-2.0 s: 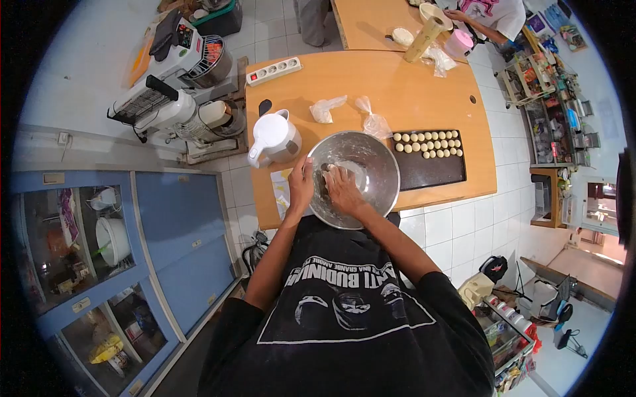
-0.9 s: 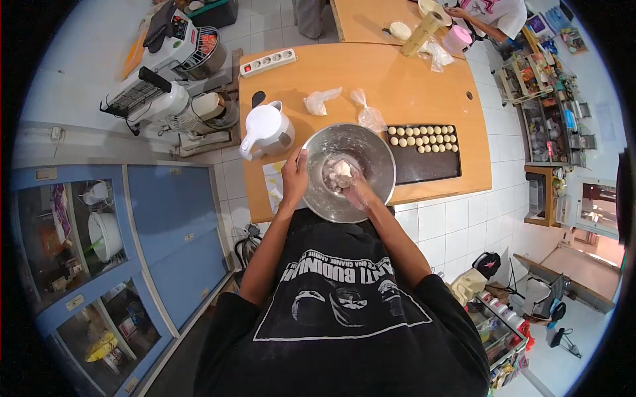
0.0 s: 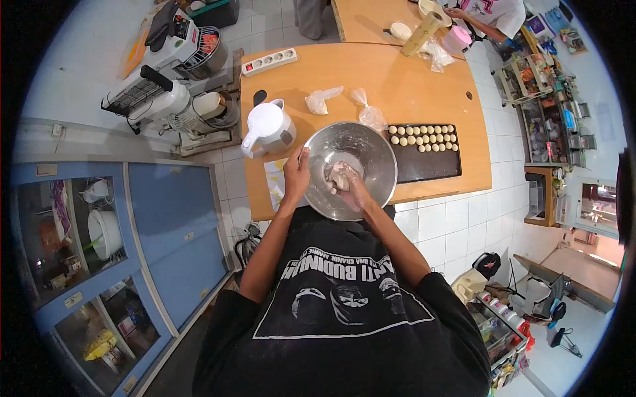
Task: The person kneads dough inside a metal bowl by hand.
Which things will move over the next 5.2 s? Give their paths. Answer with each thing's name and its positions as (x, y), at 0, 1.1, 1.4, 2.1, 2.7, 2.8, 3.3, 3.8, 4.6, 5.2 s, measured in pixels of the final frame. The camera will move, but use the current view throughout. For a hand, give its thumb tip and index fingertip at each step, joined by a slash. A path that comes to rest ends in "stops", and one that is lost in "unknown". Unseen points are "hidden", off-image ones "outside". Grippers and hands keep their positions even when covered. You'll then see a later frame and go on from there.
lump of pale dough: (339, 178) (334, 178) (341, 175) (326, 178) (341, 165) (340, 174) (334, 187) (346, 194) (341, 169) (325, 179)
right hand: (338, 172)/(330, 170) (335, 191)/(331, 173) (335, 172)/(338, 167) (336, 193)/(326, 175) (346, 172)/(347, 157) (350, 183)/(345, 165) (339, 188)/(334, 176) (352, 199)/(343, 186) (344, 173)/(347, 160) (334, 195)/(323, 179)

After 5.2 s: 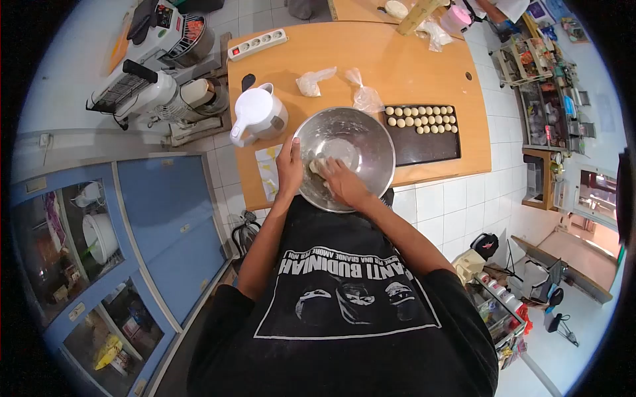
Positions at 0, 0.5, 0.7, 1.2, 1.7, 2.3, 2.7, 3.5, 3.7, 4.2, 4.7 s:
lump of pale dough: (320, 166) (328, 176) (337, 164) (346, 169) (344, 168) (347, 166) (343, 159) (348, 156) (331, 161) (326, 161) (353, 171)
left hand: (296, 140)/(298, 133) (301, 138)/(302, 133) (301, 138)/(303, 133) (302, 137)/(303, 133) (303, 138)/(304, 133) (303, 138)/(305, 133) (305, 139)/(306, 136) (308, 136)/(312, 116) (306, 143)/(307, 126) stops
right hand: (330, 182)/(317, 166) (336, 185)/(322, 166) (337, 157)/(332, 153) (342, 150)/(342, 158) (343, 153)/(335, 153) (344, 151)/(340, 153) (351, 146)/(338, 146) (350, 150)/(349, 149) (342, 167)/(344, 147) (321, 155)/(328, 160) (358, 181)/(351, 160)

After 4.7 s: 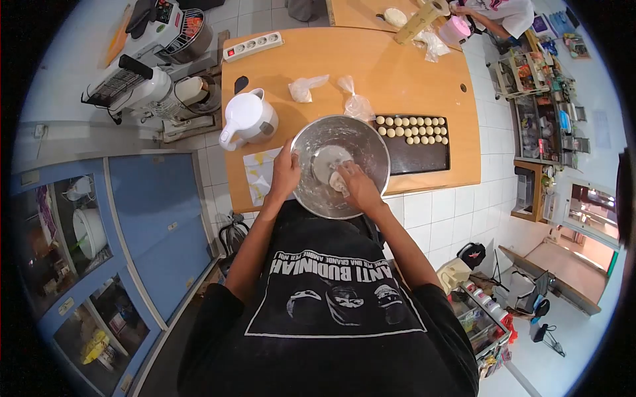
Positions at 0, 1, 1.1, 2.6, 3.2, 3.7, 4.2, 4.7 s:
lump of pale dough: (339, 181) (317, 161) (326, 156) (318, 172) (345, 170) (336, 175) stops
left hand: (296, 153)/(295, 136) (299, 147)/(296, 134) (301, 148)/(300, 136) (306, 143)/(309, 130) (302, 143)/(304, 132) stops
right hand: (343, 191)/(337, 170) (324, 166)/(324, 144) (330, 167)/(329, 146) (324, 183)/(317, 160) (354, 186)/(348, 157) (333, 183)/(332, 157) (343, 188)/(335, 165) (348, 188)/(344, 165)

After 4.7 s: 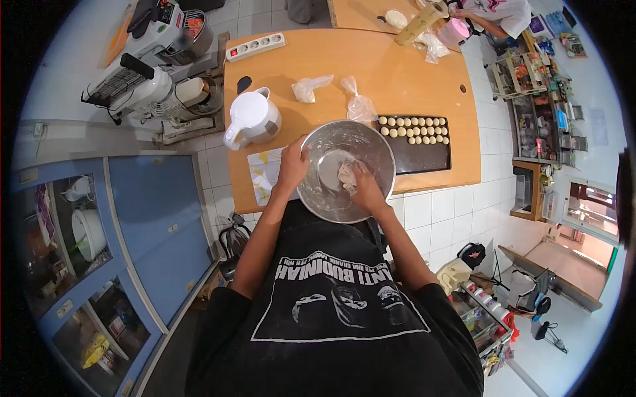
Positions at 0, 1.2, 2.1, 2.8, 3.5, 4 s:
lump of pale dough: (347, 175) (337, 164) (324, 179) (324, 171) (318, 164) (315, 174)
left hand: (311, 145)/(310, 134) (301, 147)/(302, 136) (296, 151)/(295, 138) (295, 148)/(296, 134) (292, 159)/(289, 139) (294, 159)/(288, 140)
right hand: (353, 186)/(350, 164) (340, 177)/(337, 158) (334, 185)/(320, 172) (330, 181)/(328, 162) (330, 182)/(321, 162) (316, 179)/(315, 162)

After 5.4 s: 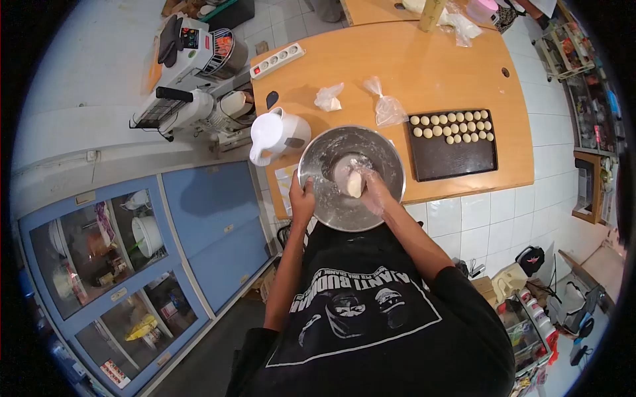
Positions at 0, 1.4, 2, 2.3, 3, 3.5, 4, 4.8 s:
lump of pale dough: (355, 184) (353, 181) (357, 182) (342, 181) (342, 175) (345, 174) (341, 179) (334, 191)
right hand: (358, 165)/(349, 164) (349, 169)/(342, 163) (356, 163)/(354, 172) (344, 173)/(343, 166) (354, 188)/(340, 164) (353, 177)/(345, 154) (349, 187)/(336, 174) (341, 198)/(331, 187)

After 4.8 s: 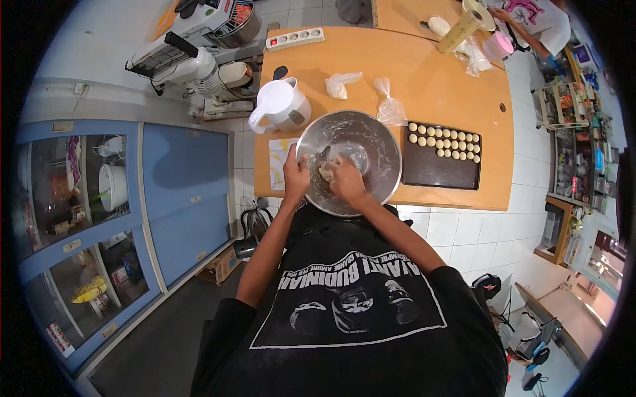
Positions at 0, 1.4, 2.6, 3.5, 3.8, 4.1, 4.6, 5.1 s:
lump of pale dough: (328, 172) (334, 156) (321, 154) (341, 167) (336, 163) (348, 151) (347, 159) (341, 170)
left hand: (305, 156)/(304, 144) (310, 148)/(310, 139) (316, 168)/(316, 139) (310, 144)/(315, 138) (309, 146)/(315, 141) (309, 150)/(310, 142) (303, 141)/(308, 134) (307, 141)/(299, 133)
right hand: (333, 181)/(326, 168) (337, 166)/(337, 149) (327, 164)/(323, 141) (347, 176)/(339, 156) (343, 172)/(334, 154) (351, 160)/(353, 140) (355, 172)/(343, 154) (351, 182)/(340, 165)

